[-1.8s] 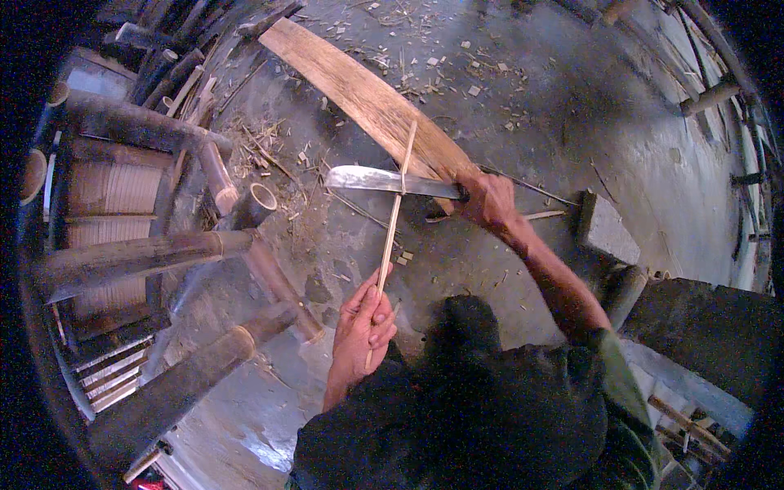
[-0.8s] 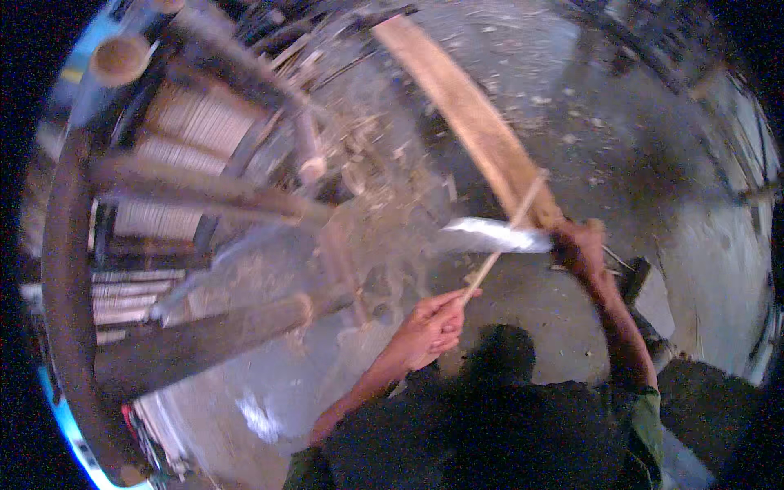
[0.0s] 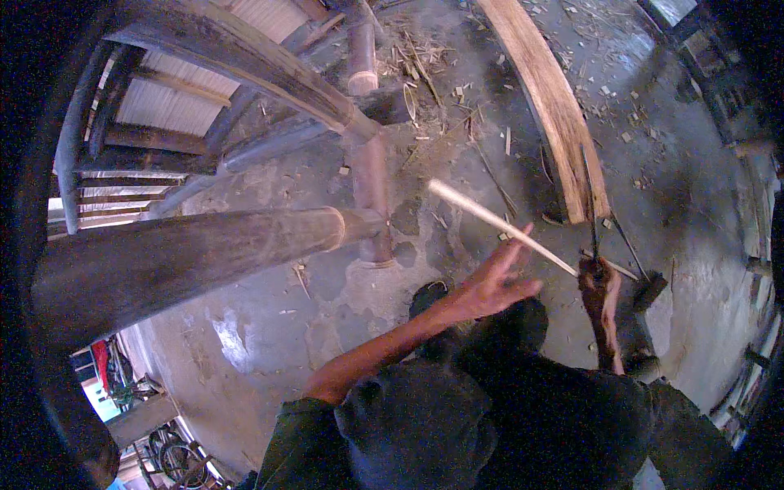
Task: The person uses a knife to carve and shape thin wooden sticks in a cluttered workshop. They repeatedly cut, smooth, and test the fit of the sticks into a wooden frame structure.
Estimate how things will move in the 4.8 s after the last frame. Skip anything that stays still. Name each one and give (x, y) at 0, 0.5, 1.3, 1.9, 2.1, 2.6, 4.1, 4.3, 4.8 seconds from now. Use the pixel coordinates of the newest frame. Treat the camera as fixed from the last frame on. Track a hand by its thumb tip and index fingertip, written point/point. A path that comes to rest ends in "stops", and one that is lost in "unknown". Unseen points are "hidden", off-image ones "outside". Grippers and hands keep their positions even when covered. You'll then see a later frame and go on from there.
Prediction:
large machete knife: (594, 227) (624, 240) (481, 217) (505, 218) (468, 234) (498, 205) (503, 222) (626, 234) (622, 167)
thin bamboo stick: (502, 225) (504, 184) (521, 206) (471, 233) (483, 215) (480, 230) (487, 261) (449, 272) (519, 238)
left hand: (528, 260)/(538, 234) (485, 217)/(493, 220) (459, 266)/(459, 267) (412, 276)/(407, 279) (432, 254)/(425, 254) (437, 260)/(435, 262) (449, 294)/(442, 295) (415, 304)/(409, 306) (501, 255)/(497, 243)
right hand: (583, 263)/(583, 264) (608, 298)/(643, 265) (556, 263)/(560, 250) (568, 264)/(574, 252) (558, 238)/(561, 230) (565, 250)/(572, 243) (564, 249)/(568, 236) (615, 242)/(616, 237) (578, 208)/(574, 216)

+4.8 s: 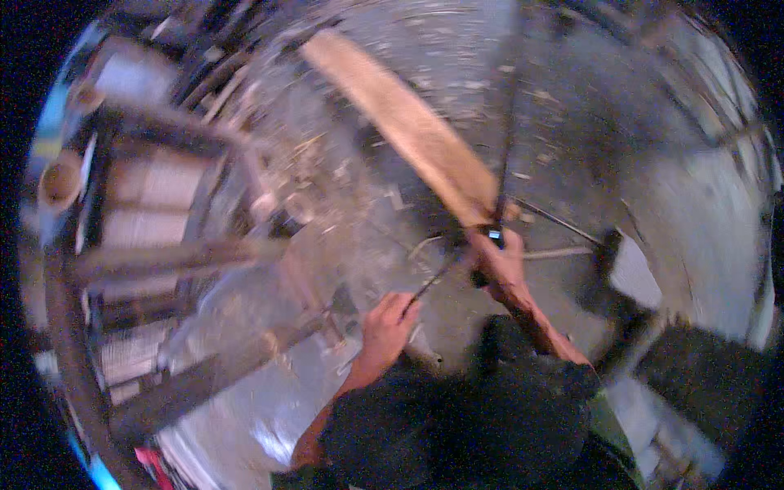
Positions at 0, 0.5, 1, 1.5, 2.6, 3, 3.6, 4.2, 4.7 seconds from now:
large machete knife: (505, 165) (506, 190) (447, 225) (403, 218) (396, 250) (358, 265) (267, 257) (602, 138) (583, 168)
thin bamboo stick: (429, 284) (390, 321) (313, 411) (253, 410) (251, 390) (262, 376) (277, 358) (297, 346) (299, 341)
left hand: (417, 306)/(410, 297) (422, 367)/(424, 361) (291, 436)/(306, 426) (249, 407)/(260, 402) (262, 390)/(268, 388) (275, 380)/(277, 372) (288, 352)/(290, 349) (301, 325)/(290, 313) (290, 320)/(295, 316)
right hand: (473, 232)/(477, 238) (479, 226)/(481, 234) (451, 276)/(452, 277) (426, 281)/(421, 261) (432, 306)/(424, 282) (414, 320)/(403, 283) (370, 317)/(349, 280) (402, 280)/(379, 256) (415, 268)/(392, 256)

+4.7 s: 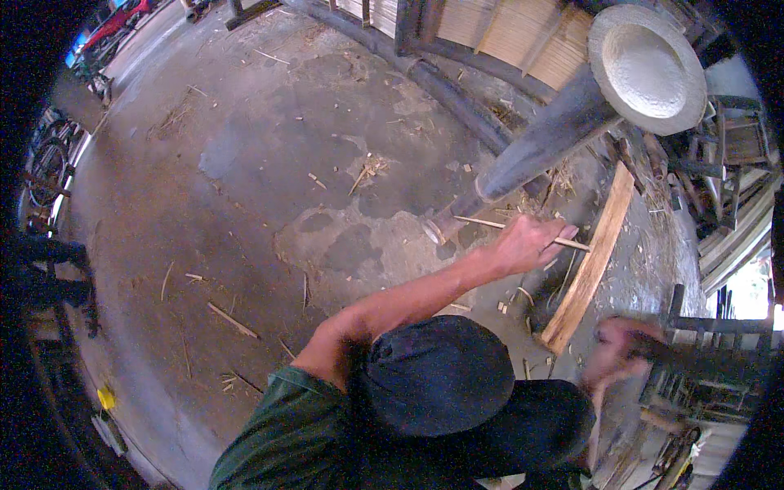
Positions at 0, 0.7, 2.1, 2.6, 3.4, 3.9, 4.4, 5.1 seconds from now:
large machete knife: (686, 360) (702, 351) (584, 268) (547, 298) (406, 286) (463, 229) (467, 257) (474, 296)
thin bamboo stick: (521, 232) (514, 234) (512, 231) (520, 230) (518, 232) (521, 254) (469, 279) (446, 242)
left hand: (567, 239)/(555, 235) (555, 240)/(542, 238) (555, 237)/(546, 234) (563, 249)/(557, 233) (567, 249)/(559, 241) (561, 294)/(563, 280) (523, 307)/(520, 296) (628, 76)/outside
right hand: (603, 317)/(613, 306) (628, 333)/(638, 320) (592, 324)/(629, 295) (531, 337)/(552, 316) (480, 286)/(487, 257) (488, 286)/(496, 254) (488, 320)/(496, 284) (477, 334)/(498, 301)

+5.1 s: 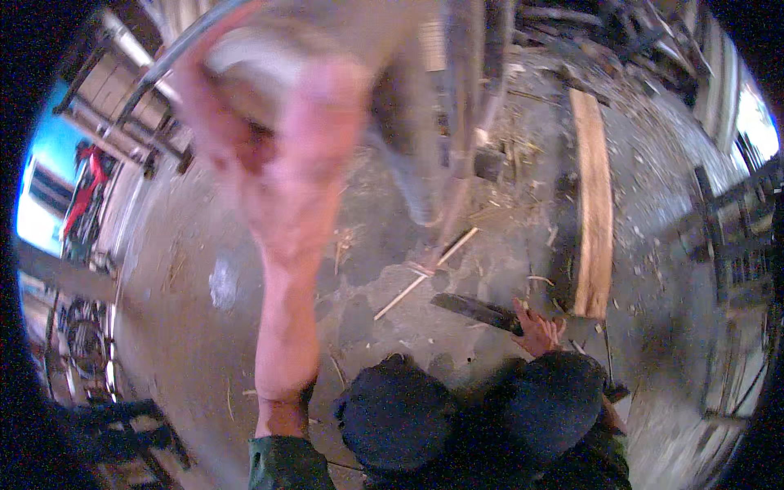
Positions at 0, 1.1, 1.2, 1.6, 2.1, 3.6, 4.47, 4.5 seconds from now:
large machete knife: (484, 312) (501, 317) (502, 308) stops
left hand: (342, 88)/(245, 42) outside outside outside outside outside outside outside
right hand: (514, 340)/(520, 301) (502, 343)/(513, 316) (497, 327)/(506, 301) (410, 211)/(444, 128) (399, 214)/(398, 136) (400, 212)/(405, 159) (454, 203)/(469, 163) (469, 205)/(480, 174)

